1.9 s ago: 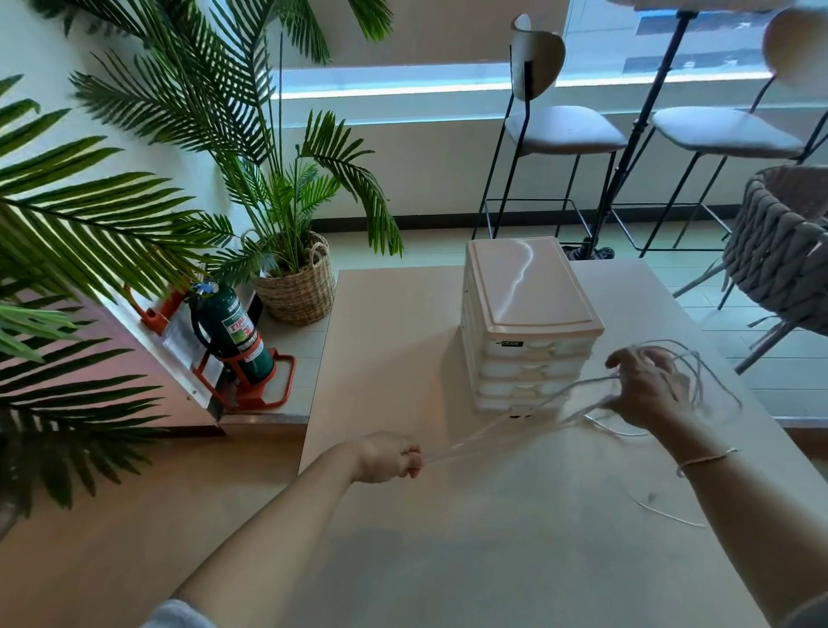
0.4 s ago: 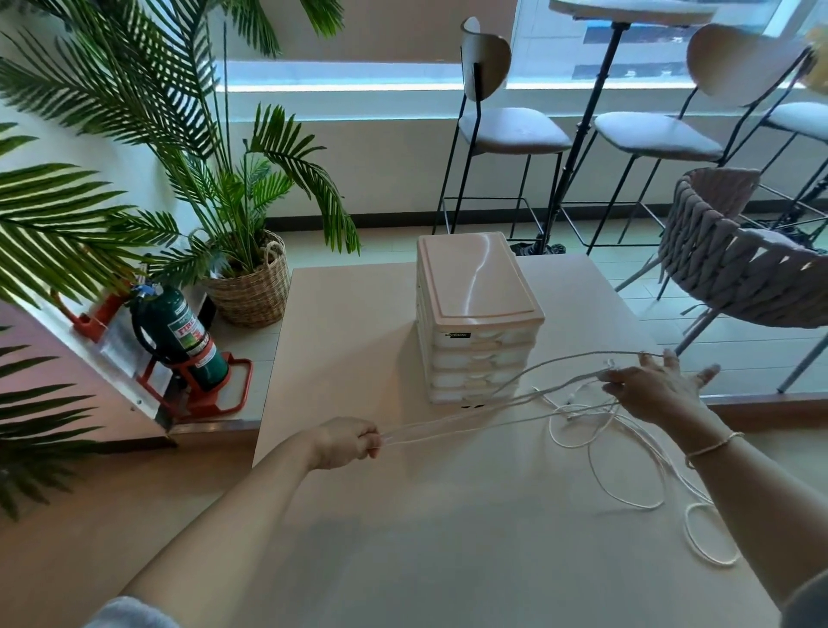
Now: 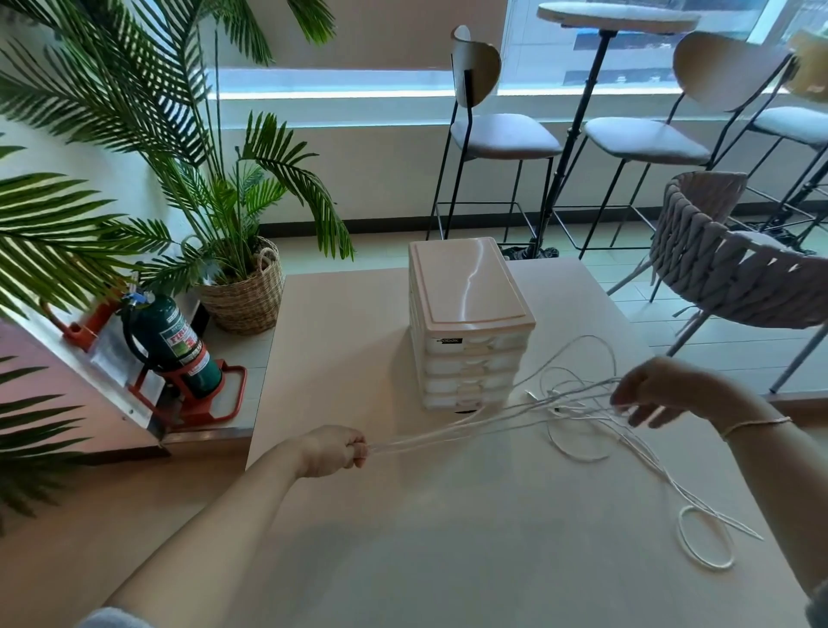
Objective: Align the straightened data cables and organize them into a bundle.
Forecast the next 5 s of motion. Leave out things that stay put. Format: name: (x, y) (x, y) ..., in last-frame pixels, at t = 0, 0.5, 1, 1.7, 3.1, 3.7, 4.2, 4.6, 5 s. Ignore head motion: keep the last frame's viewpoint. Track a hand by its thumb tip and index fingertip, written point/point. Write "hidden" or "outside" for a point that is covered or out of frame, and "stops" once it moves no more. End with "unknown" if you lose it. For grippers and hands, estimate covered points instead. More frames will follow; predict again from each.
bunch of white data cables: (582, 404) (578, 367) (576, 370) (580, 362) (591, 355) (550, 425) (531, 426) (566, 398) (537, 431)
left hand: (369, 445)/(363, 461) (374, 451)/(368, 467) (362, 461)/(357, 476) (359, 472)/(357, 490) (361, 481)/(357, 500) (359, 478)/(357, 495) (359, 478)/(353, 494) (338, 479)/(338, 497) (355, 464)/(358, 481)
right hand: (634, 404)/(615, 409) (625, 350)/(611, 350) (608, 342)/(609, 339) (608, 308)/(617, 318) (659, 270)/(653, 282) (543, 452)/(556, 456) (543, 375)/(544, 372) (658, 300)/(661, 285) (591, 376)/(599, 376)

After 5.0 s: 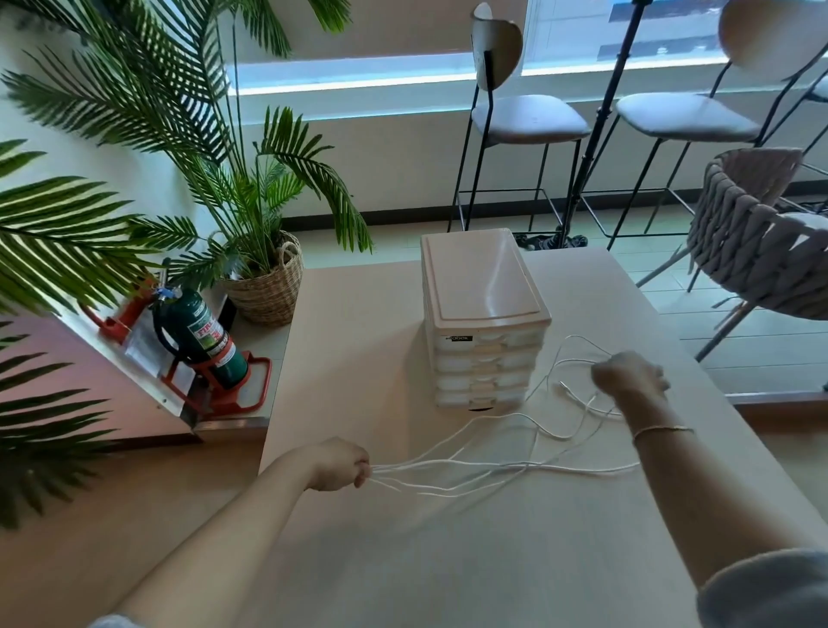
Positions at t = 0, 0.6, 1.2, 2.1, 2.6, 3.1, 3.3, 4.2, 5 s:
bunch of white data cables: (550, 434) (538, 461) (529, 459) (524, 450) (526, 451) (525, 452) (521, 448) (527, 452) (527, 455)
left hand: (361, 463)/(364, 480) (379, 452)/(378, 469) (384, 451)/(378, 470) (392, 451)/(388, 466) (365, 461)/(370, 476) (389, 447)/(384, 468) (387, 441)/(383, 461) (317, 470)/(320, 483) (377, 463)/(385, 462)
right hand: (611, 377)/(620, 376) (395, 455)/(399, 478) (392, 463)/(395, 488) (399, 449)/(407, 473) (412, 436)/(417, 459) (407, 442)/(414, 465) (398, 451)/(408, 474) (416, 442)/(423, 465) (403, 452)/(411, 478)

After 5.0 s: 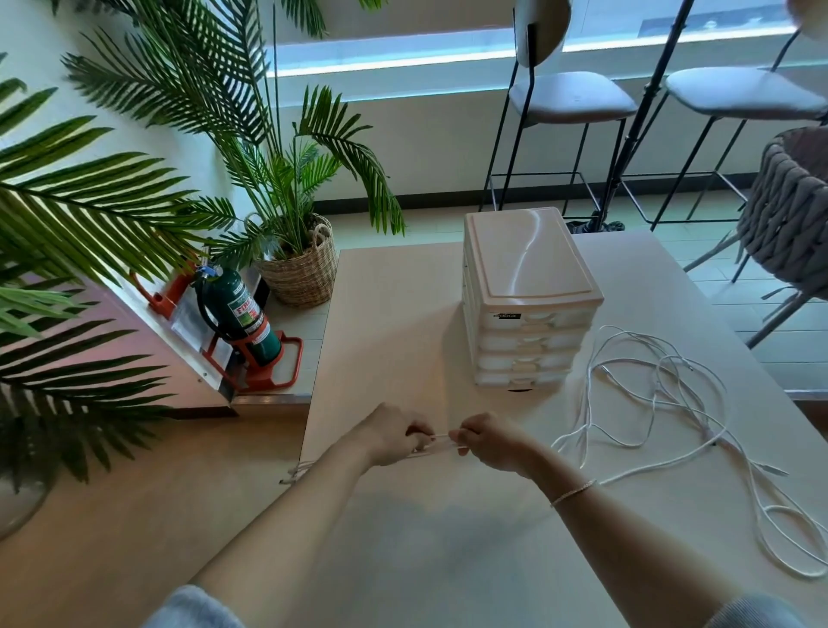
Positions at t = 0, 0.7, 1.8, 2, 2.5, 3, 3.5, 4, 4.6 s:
left hand: (424, 436)/(431, 436) (273, 433)/(288, 431) (446, 432)/(448, 444) (440, 423)/(441, 435) (440, 430)/(442, 440) (444, 430)/(450, 440) (434, 421)/(441, 431) (431, 428)/(433, 435) (426, 441)/(430, 451)
right hand: (451, 426)/(461, 451) (454, 428)/(462, 451) (476, 450)/(480, 448) (474, 444)/(469, 447) (464, 444)/(463, 459) (467, 447)/(468, 453) (452, 443)/(461, 468) (450, 436)/(460, 456) (466, 420)/(472, 440)

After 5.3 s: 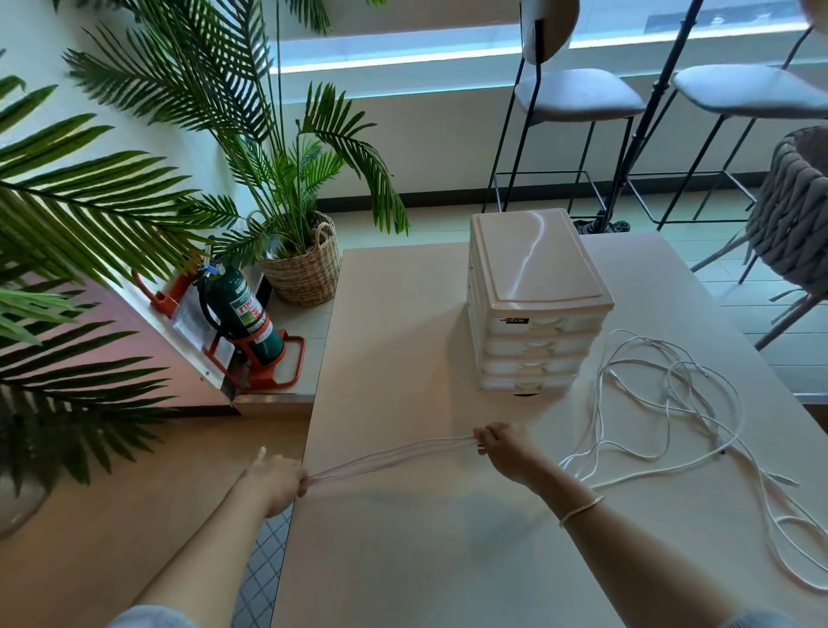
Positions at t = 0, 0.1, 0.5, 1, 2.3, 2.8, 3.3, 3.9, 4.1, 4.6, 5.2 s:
bunch of white data cables: (582, 454) (584, 455) (579, 449) (578, 447) (585, 441) (593, 440) (587, 447) (581, 444) (589, 449) (595, 449) (597, 451)
left hand: (293, 480)/(303, 485) (285, 488)/(297, 476) (449, 450)/(436, 467) (436, 467)/(424, 474) (468, 436)/(473, 461) (464, 447)/(465, 463) (464, 450)/(466, 465) (450, 446)/(451, 458) (408, 451)/(407, 466) (340, 462)/(349, 478) (300, 449)/(308, 433)
right hand: (480, 428)/(477, 450) (479, 429)/(477, 450) (473, 424)/(472, 444) (465, 427)/(468, 452) (470, 435)/(472, 456) (484, 446)/(487, 468) (474, 429)/(483, 447) (468, 430)/(475, 450) (481, 430)/(486, 450) (487, 426)/(492, 444) (489, 431)/(496, 451)

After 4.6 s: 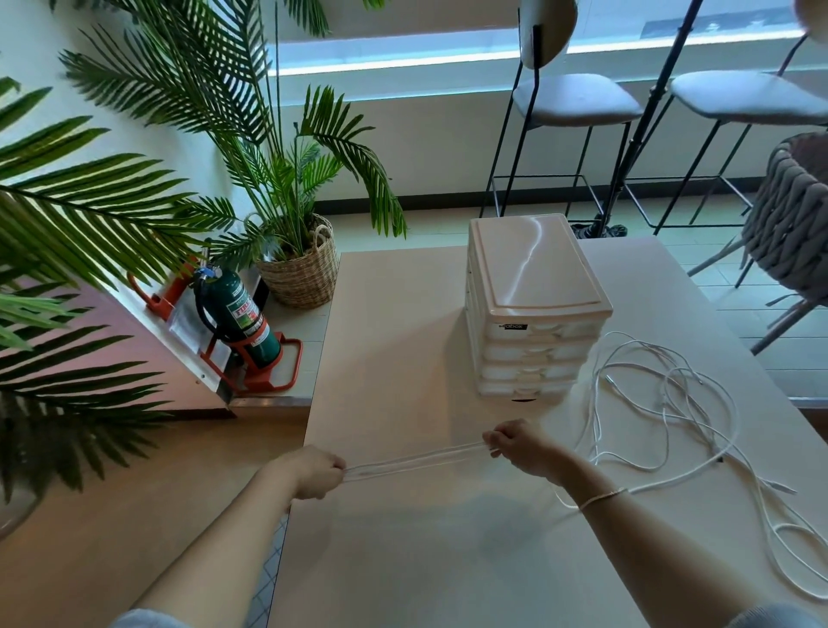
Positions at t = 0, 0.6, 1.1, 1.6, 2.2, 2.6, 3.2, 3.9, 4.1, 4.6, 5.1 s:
bunch of white data cables: (594, 456) (596, 458) (594, 456) (598, 456) (593, 458) (590, 457) (590, 441) (577, 446) (574, 444) (590, 448) (579, 445)
left hand: (337, 469)/(346, 484) (296, 454)/(304, 438) (451, 467)/(446, 475) (368, 468)/(364, 478) (289, 462)/(292, 452) (373, 426)/(377, 414) (463, 453)/(462, 467) (459, 450)/(460, 460) (453, 441)/(451, 451) (370, 465)/(371, 476) (465, 456)/(461, 475)
right hand: (485, 432)/(490, 450) (487, 437)/(494, 458) (479, 432)/(484, 452) (484, 435)/(493, 456) (478, 440)/(486, 464) (474, 439)/(482, 462) (478, 455)/(482, 476) (469, 438)/(474, 456) (469, 453)/(477, 470) (489, 441)/(497, 465) (467, 449)/(465, 467)

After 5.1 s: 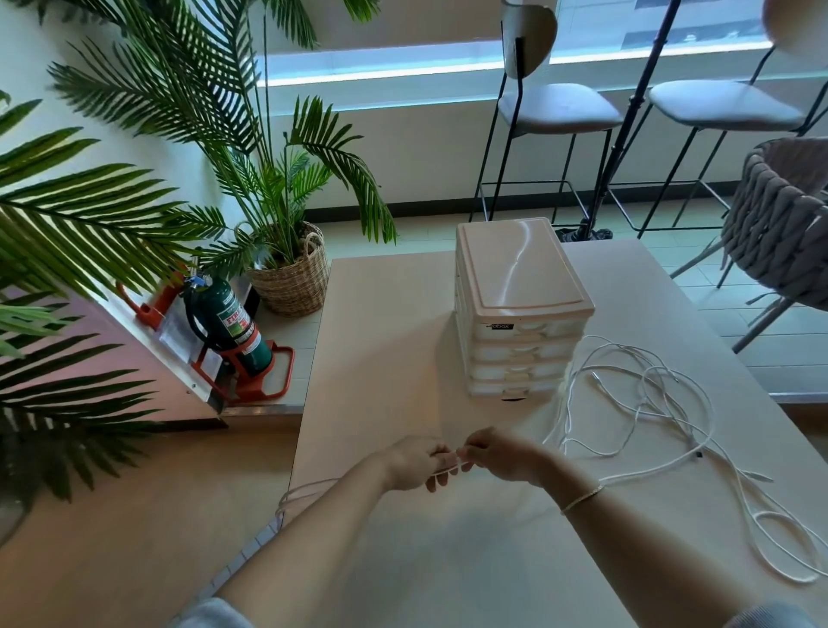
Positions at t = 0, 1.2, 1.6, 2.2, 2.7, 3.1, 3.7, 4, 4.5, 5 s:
bunch of white data cables: (567, 440) (593, 450) (576, 447) (588, 447) (580, 444) (580, 436) (575, 434) (572, 433) (566, 434) (578, 437)
left hand: (456, 455)/(453, 473) (447, 447)/(450, 461) (455, 465)/(459, 480) (439, 462)/(438, 483) (466, 452)/(463, 470) (453, 442)/(450, 456) (444, 441)/(441, 456) (447, 447)/(444, 463) (447, 460)/(446, 473) (402, 459)/(397, 477)
right hand: (458, 447)/(457, 465) (468, 450)/(472, 479) (459, 428)/(463, 448) (471, 435)/(469, 454) (463, 439)/(464, 464) (473, 462)/(475, 486) (464, 448)/(473, 473) (473, 444)/(475, 457) (459, 418)/(470, 438) (482, 423)/(485, 441)

